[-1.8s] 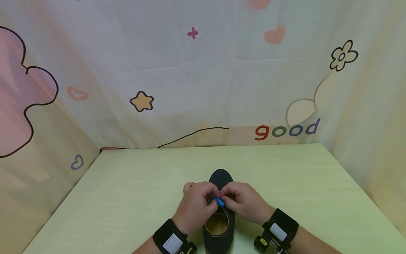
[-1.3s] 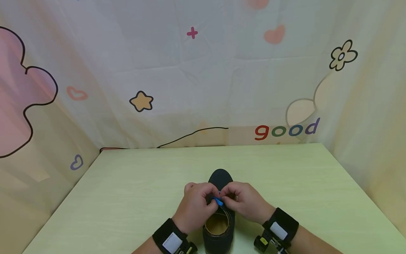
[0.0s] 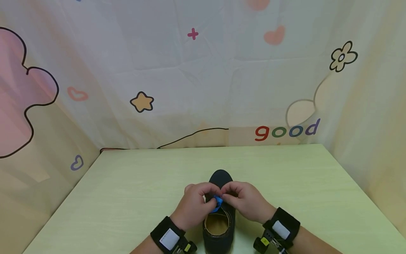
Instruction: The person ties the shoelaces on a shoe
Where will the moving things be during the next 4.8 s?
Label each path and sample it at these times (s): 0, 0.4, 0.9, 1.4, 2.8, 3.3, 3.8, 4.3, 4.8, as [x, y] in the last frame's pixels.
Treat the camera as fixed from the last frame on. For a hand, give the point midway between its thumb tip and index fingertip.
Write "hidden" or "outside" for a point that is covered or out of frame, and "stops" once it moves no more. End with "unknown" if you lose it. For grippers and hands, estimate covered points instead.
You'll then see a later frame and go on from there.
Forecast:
right hand: [222, 191] [223, 191] [224, 189] [223, 192] [220, 197] [221, 199] [222, 196] [224, 198] [227, 200]

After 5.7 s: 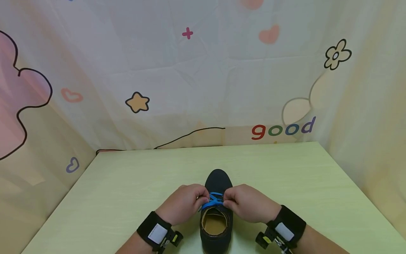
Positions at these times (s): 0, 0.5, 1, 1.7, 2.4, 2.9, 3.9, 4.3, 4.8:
right hand: [226, 201] [228, 202] [231, 204] [232, 205] stops

